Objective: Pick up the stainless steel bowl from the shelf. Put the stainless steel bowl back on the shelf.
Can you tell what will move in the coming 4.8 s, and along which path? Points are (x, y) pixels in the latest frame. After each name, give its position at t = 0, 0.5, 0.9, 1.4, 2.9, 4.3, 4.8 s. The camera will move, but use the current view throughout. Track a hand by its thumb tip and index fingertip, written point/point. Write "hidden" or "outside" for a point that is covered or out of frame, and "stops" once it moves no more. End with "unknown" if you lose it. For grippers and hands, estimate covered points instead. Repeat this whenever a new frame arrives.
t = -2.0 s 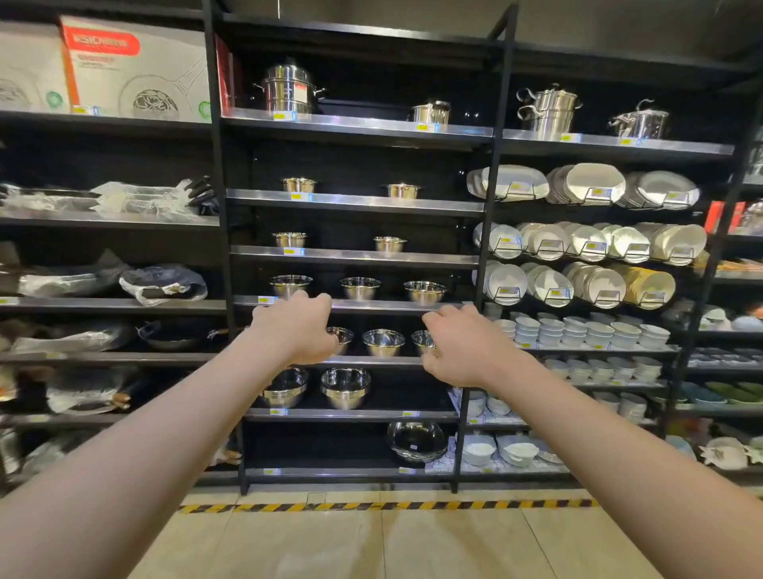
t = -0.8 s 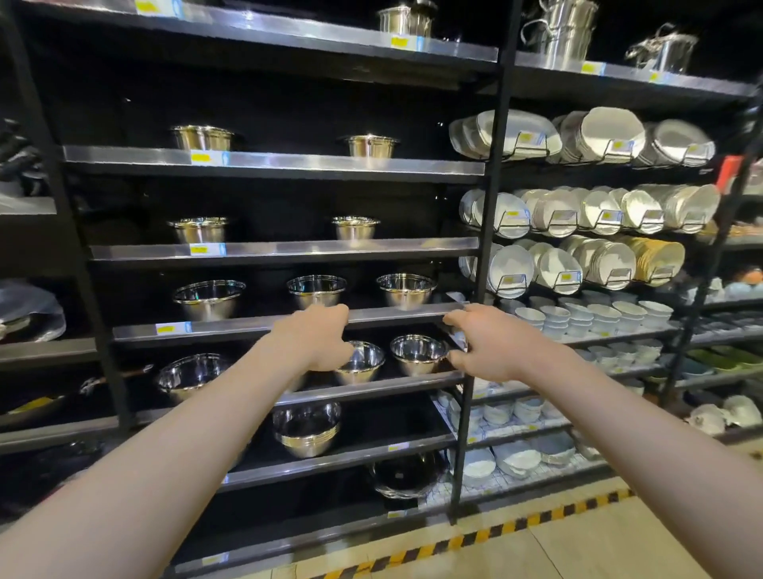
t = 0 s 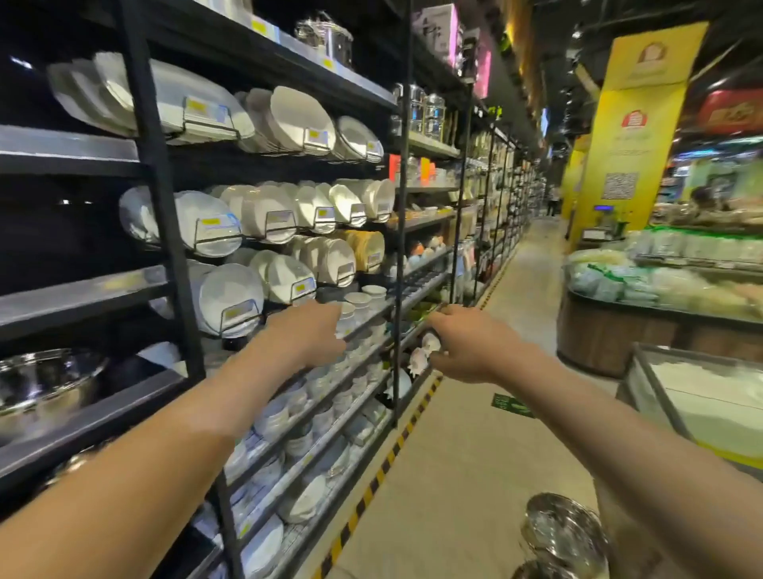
divided steel pot with red label: (544, 572) (544, 572) (544, 572) (544, 572) outside (517, 378) (480, 368)
left hand: (339, 338)/(333, 321) (509, 327)/(508, 314) (566, 327)/(555, 317) (561, 352)/(551, 345) outside (484, 353)/(468, 352) (445, 348)/(425, 354)
right hand: (428, 349)/(432, 330) (584, 351)/(593, 338) (626, 351)/(641, 349) (598, 361)/(617, 357) outside (549, 367)/(566, 367) (504, 352)/(507, 350)

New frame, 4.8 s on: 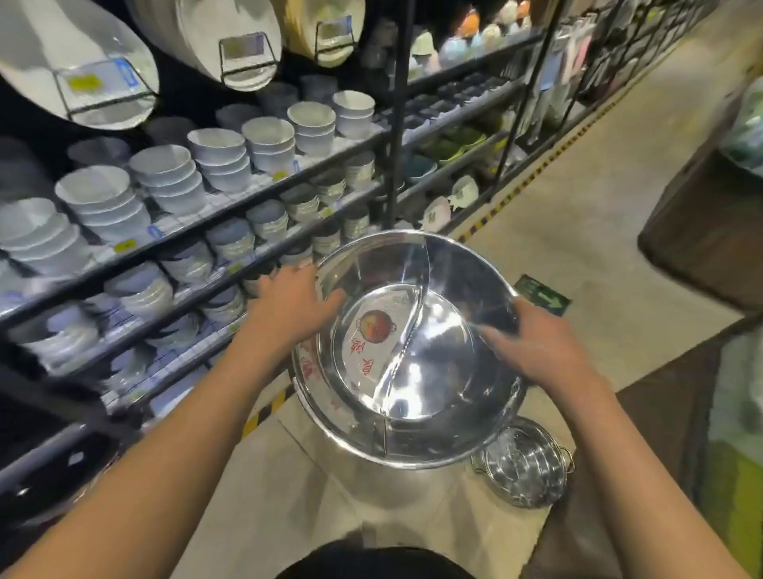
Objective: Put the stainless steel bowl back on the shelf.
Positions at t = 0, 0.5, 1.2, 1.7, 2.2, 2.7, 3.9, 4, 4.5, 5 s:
divided steel pot with red label: (408, 349) (229, 504) hidden hidden hidden hidden outside outside outside outside
left hand: (342, 292)/(317, 284) (89, 526)/(63, 515) unknown
right hand: (476, 327)/(494, 314) (282, 406)/(293, 360) outside unknown

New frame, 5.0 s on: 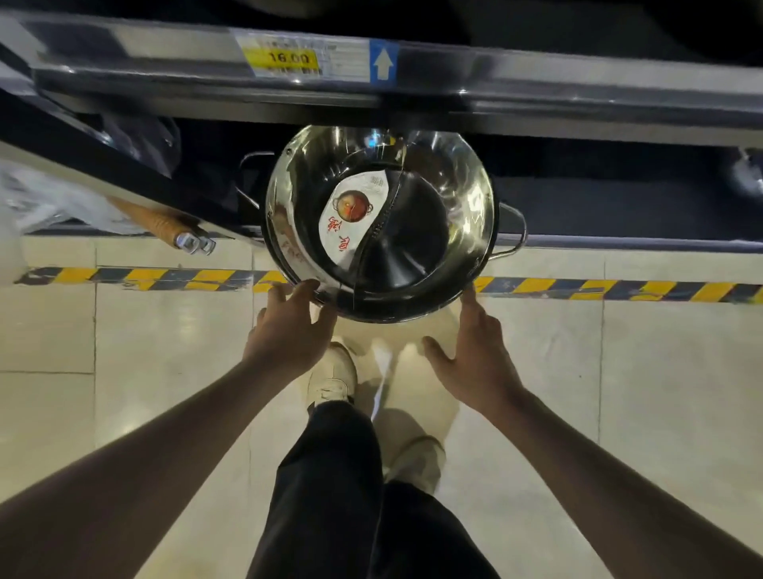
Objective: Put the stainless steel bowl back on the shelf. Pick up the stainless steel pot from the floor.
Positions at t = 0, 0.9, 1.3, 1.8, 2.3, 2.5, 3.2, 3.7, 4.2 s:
left hand: (335, 302)/(319, 281) (291, 260)/(275, 221) unknown
right hand: (423, 344)/(458, 284) (417, 266)/(423, 226) unknown

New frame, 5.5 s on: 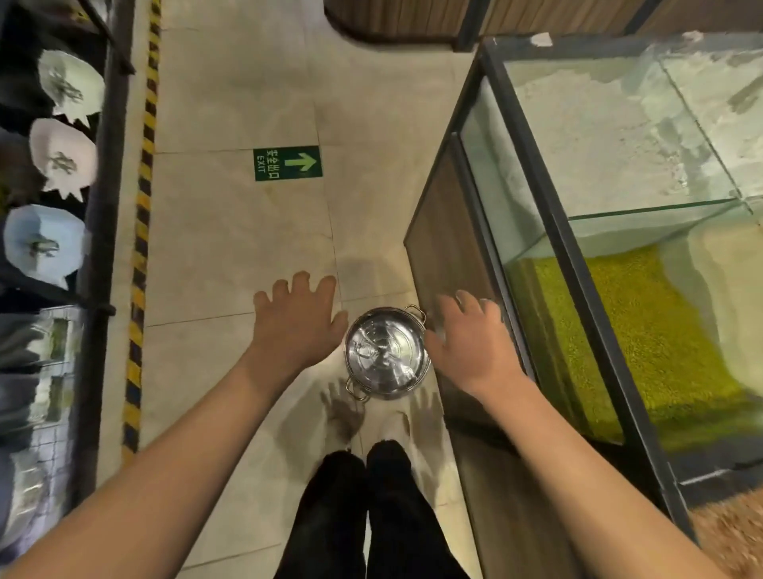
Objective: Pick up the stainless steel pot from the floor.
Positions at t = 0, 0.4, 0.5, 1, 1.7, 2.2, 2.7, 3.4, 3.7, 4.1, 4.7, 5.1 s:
steel pot with ringed bottom: (387, 352) (387, 352) (387, 352) (387, 347) (396, 335) (410, 265) (358, 239) (141, 377) outside outside outside hidden
left hand: (344, 309)/(327, 277) (360, 330)/(348, 310) (362, 337)/(352, 317) (369, 341)/(357, 328) (371, 314)/(351, 296) (355, 195)/(306, 163) (285, 177)/(235, 150) outside outside unknown
right hand: (426, 327)/(440, 299) (401, 348)/(410, 329) (400, 350)/(411, 335) (402, 344)/(419, 336) (419, 321)/(448, 303) (458, 212)/(512, 180) (394, 177)/(450, 134) (51, 316)/(81, 221) outside unknown

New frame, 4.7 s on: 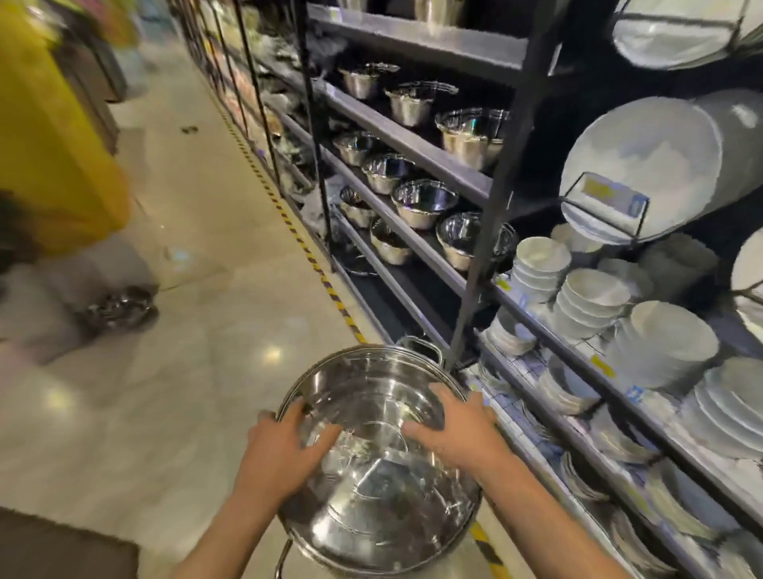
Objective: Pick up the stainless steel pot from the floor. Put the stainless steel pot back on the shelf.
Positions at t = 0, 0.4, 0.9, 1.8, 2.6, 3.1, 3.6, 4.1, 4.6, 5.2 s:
steel pot with ringed bottom: (379, 460) (298, 352) (263, 267) (302, 192) (352, 237) (388, 272) (409, 284) (411, 274) (421, 283) (413, 259)
left hand: (338, 423)/(313, 398) (265, 342)/(248, 335) (238, 252)/(225, 253) (303, 187)/(301, 187) (363, 235)/(373, 233) (397, 268)/(404, 269) (419, 276)/(410, 282) (388, 289)/(406, 275) (409, 290)/(411, 286) (408, 265)/(407, 264)
right hand: (401, 423)/(431, 383) (316, 325)/(341, 300) (281, 250)/(305, 236) (323, 190)/(351, 196) (370, 254)/(396, 269) (402, 289)/(425, 304) (435, 296)/(444, 313) (400, 298)/(428, 308) (425, 311)/(441, 312) (423, 285)/(435, 292)

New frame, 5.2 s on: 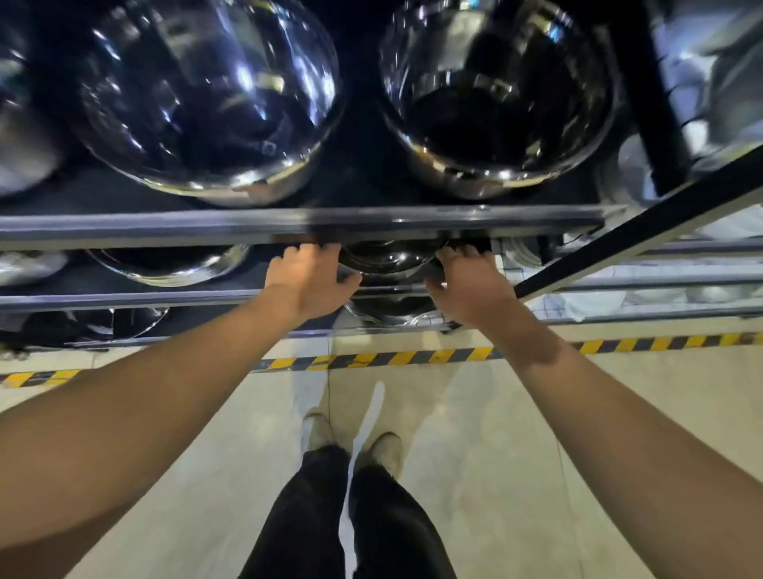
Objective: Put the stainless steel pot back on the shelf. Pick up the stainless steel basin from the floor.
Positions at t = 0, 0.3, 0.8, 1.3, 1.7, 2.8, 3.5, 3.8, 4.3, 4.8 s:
left hand: (357, 275)/(336, 269) (324, 267)/(281, 249) (108, 207)/(54, 169) outside unknown
right hand: (430, 278)/(441, 261) (453, 285)/(467, 255) (290, 158)/(343, 97) outside unknown

